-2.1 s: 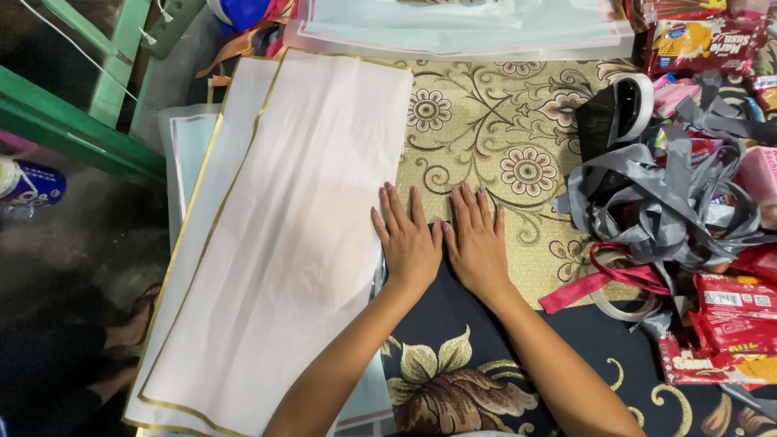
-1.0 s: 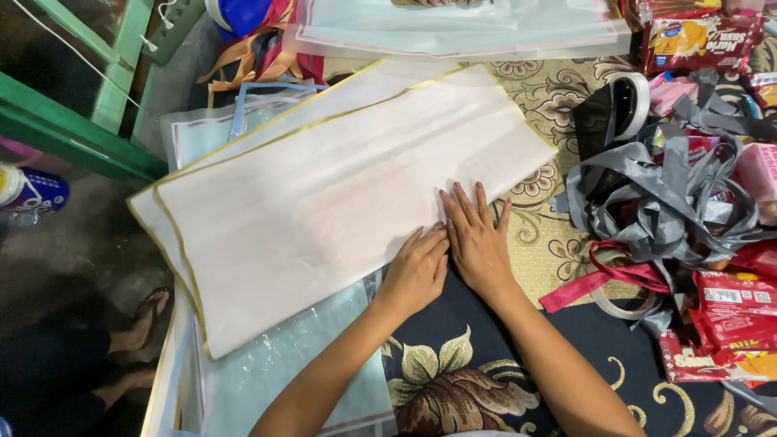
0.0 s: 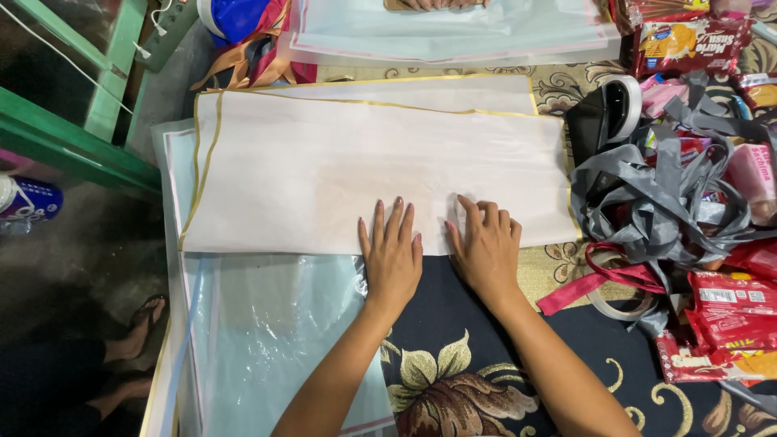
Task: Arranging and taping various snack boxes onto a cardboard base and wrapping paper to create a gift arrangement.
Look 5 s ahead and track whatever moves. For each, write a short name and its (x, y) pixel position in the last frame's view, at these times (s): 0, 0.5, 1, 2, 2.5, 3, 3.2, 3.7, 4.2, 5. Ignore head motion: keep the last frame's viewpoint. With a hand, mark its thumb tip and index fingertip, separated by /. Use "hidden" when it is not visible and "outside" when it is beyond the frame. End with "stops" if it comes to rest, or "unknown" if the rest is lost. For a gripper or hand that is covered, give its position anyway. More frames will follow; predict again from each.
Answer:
white wrapping paper with gold border: (379, 172) (377, 172) (375, 173) (373, 176) (367, 191) (369, 194) (366, 206) (370, 216) (381, 241) (387, 248)
left hand: (419, 235)/(412, 207) (418, 236)/(412, 206) (418, 242)/(429, 203) (422, 245)/(417, 226) (425, 270)/(402, 253) (422, 248)/(411, 204) (430, 268)/(427, 232) (398, 310)/(440, 280) (408, 337)/(423, 305) (448, 373)/(470, 324)
right hand: (447, 224)/(462, 200) (443, 226)/(466, 186) (453, 242)/(456, 239) (414, 182)/(414, 153) (410, 183)/(418, 162) (414, 212)/(418, 162) (419, 209)/(423, 165) (433, 226)/(407, 171) (464, 260)/(423, 198) (451, 220)/(439, 186)

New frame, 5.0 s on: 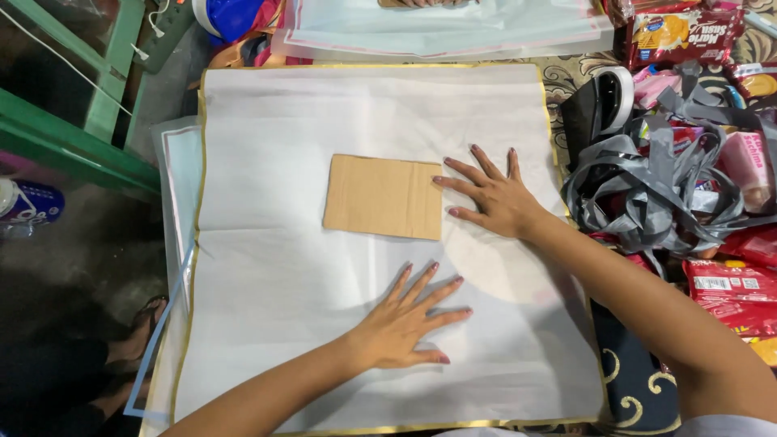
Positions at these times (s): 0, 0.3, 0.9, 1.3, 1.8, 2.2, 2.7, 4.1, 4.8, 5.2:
white wrapping paper with gold border: (386, 240) (394, 241) (401, 237) stops
brown cardboard rectangle: (384, 198) (384, 198) (384, 198) (397, 186) (387, 205) (392, 210) (400, 217) (405, 224) (407, 226) (407, 219)
left hand: (449, 362)/(469, 314) (459, 369)/(484, 326) (457, 341)/(469, 305) (385, 257)/(360, 212) (385, 253)/(361, 215) (383, 254)/(363, 218) (387, 266)/(364, 225) (373, 259)/(366, 232) (377, 267)/(366, 229) (373, 260)/(365, 220)
right hand: (450, 212)/(437, 179) (459, 207)/(449, 171) (433, 258)/(415, 227) (436, 259)/(422, 233) (439, 259)/(430, 249) (441, 267)/(437, 252) (452, 279)/(442, 256) (456, 276)/(445, 260) (456, 275)/(452, 261) (450, 284)/(440, 252)

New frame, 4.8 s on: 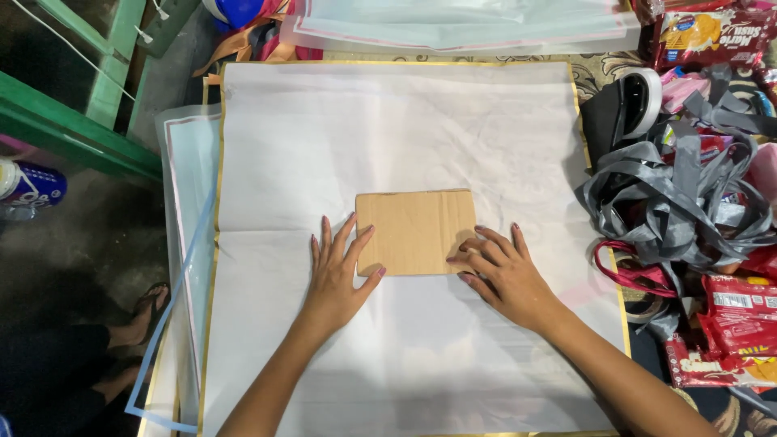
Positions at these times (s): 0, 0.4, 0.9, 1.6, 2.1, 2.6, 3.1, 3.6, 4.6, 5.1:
left hand: (382, 270)/(372, 230) (378, 263)/(371, 221) (379, 266)/(371, 230) (375, 263)/(372, 225) (374, 263)/(370, 225) (373, 264)/(370, 226) (374, 262)/(369, 224) (375, 262)/(368, 224) (343, 236)/(283, 198) (345, 235)/(284, 199)
right hand: (463, 280)/(458, 266) (456, 291)/(447, 257) (457, 292)/(451, 261) (498, 231)/(522, 197) (474, 224)/(520, 177) (469, 225)/(516, 160) (473, 225)/(508, 169) (449, 229)/(440, 219) (421, 252)/(423, 233) (420, 252)/(424, 232)

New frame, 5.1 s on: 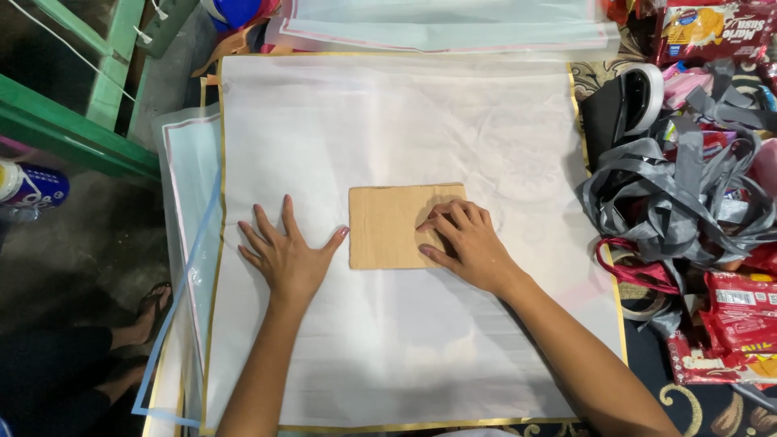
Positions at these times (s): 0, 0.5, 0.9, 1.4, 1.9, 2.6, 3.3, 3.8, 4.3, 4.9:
tangled gray ribbon: (674, 194) (674, 194) (674, 194) (674, 194) (674, 194) (674, 194) (663, 238) (685, 259) (711, 256) (709, 265)
left hand: (346, 235)/(285, 199) (346, 225)/(263, 187) (345, 224)/(265, 188) (340, 223)/(313, 175) (397, 257)/(400, 221) (544, 221)/(547, 190) (632, 213)/(678, 194) (652, 285)/(697, 265) (633, 183)/(649, 135) (698, 263)/(700, 261)
right hand: (422, 251)/(425, 232) (423, 251)/(427, 232) (423, 251)/(427, 231) (424, 252)/(428, 233) (426, 250)/(427, 232) (642, 153)/(655, 134) (729, 239)/(704, 226) (744, 256)/(747, 254) outside outside

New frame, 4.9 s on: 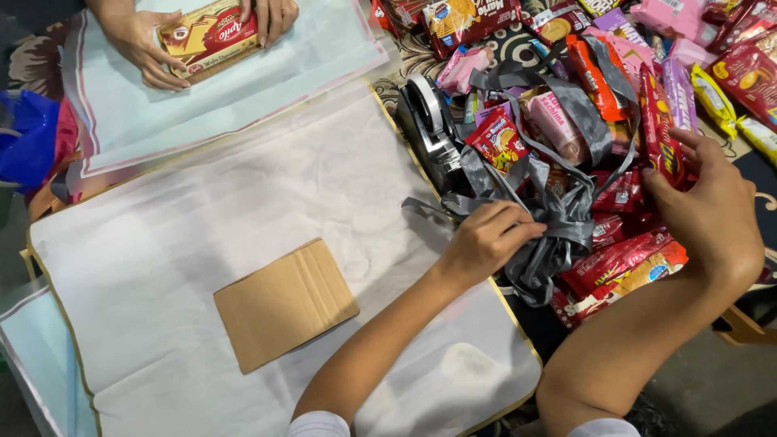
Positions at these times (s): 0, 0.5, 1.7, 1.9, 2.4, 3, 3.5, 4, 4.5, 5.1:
red Ritz cracker packet: (659, 126) (594, 88) (497, 147) stops
pink Apilo wafer packet: (624, 58) (624, 58) (624, 58) (624, 58) (650, 89) (732, 88) (483, 157) (274, 229) (226, 279) (206, 322)
left hand: (532, 226)/(532, 226) (507, 213)/(535, 208) (561, 159)/(570, 113) (566, 168)/(584, 131) (588, 167)/(584, 119) (591, 165)/(586, 118) (404, 130)/(436, 120) (291, 234)/(281, 209) (245, 285)/(248, 274) (218, 314)/(218, 294)
right hand: (654, 173)/(676, 133) (632, 130)/(620, 89) (633, 136)/(611, 121) (642, 168)/(638, 125) (611, 150)/(610, 115) outside (585, 171)/(538, 160) (424, 230)/(364, 195) (301, 288)/(292, 278) (304, 285)/(301, 233)

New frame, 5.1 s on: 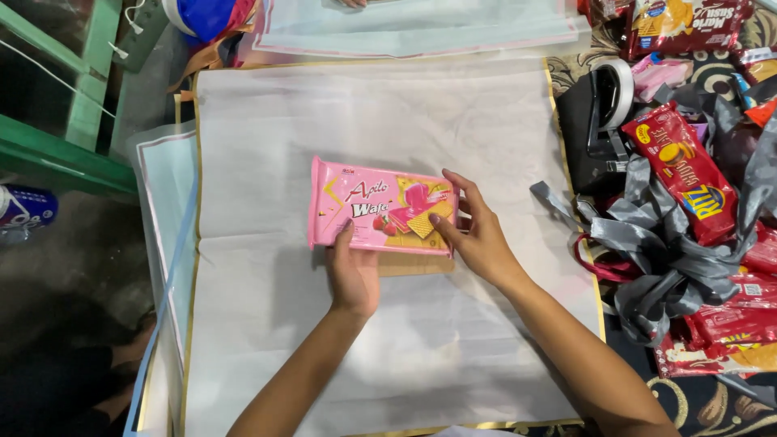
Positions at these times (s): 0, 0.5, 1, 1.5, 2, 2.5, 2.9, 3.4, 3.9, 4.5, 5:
pink Apilo wafer packet: (384, 209) (388, 221) (387, 229) stops
left hand: (350, 213)/(344, 197) (339, 248)/(317, 220) (337, 244)/(320, 225) (339, 248)/(325, 230) (340, 245)/(326, 226) (376, 281)/(364, 231) (377, 280)/(365, 231) (374, 282)/(364, 232) (365, 264)/(356, 227) (352, 260)/(340, 219) (345, 277)/(339, 224)
right hand: (432, 220)/(445, 171) (433, 228)/(458, 173) (428, 232)/(448, 191) (427, 236)/(447, 196) (422, 258)/(436, 202) (426, 277)/(415, 220) (427, 274)/(416, 220) (427, 277)/(419, 223) (424, 267)/(421, 225) stops

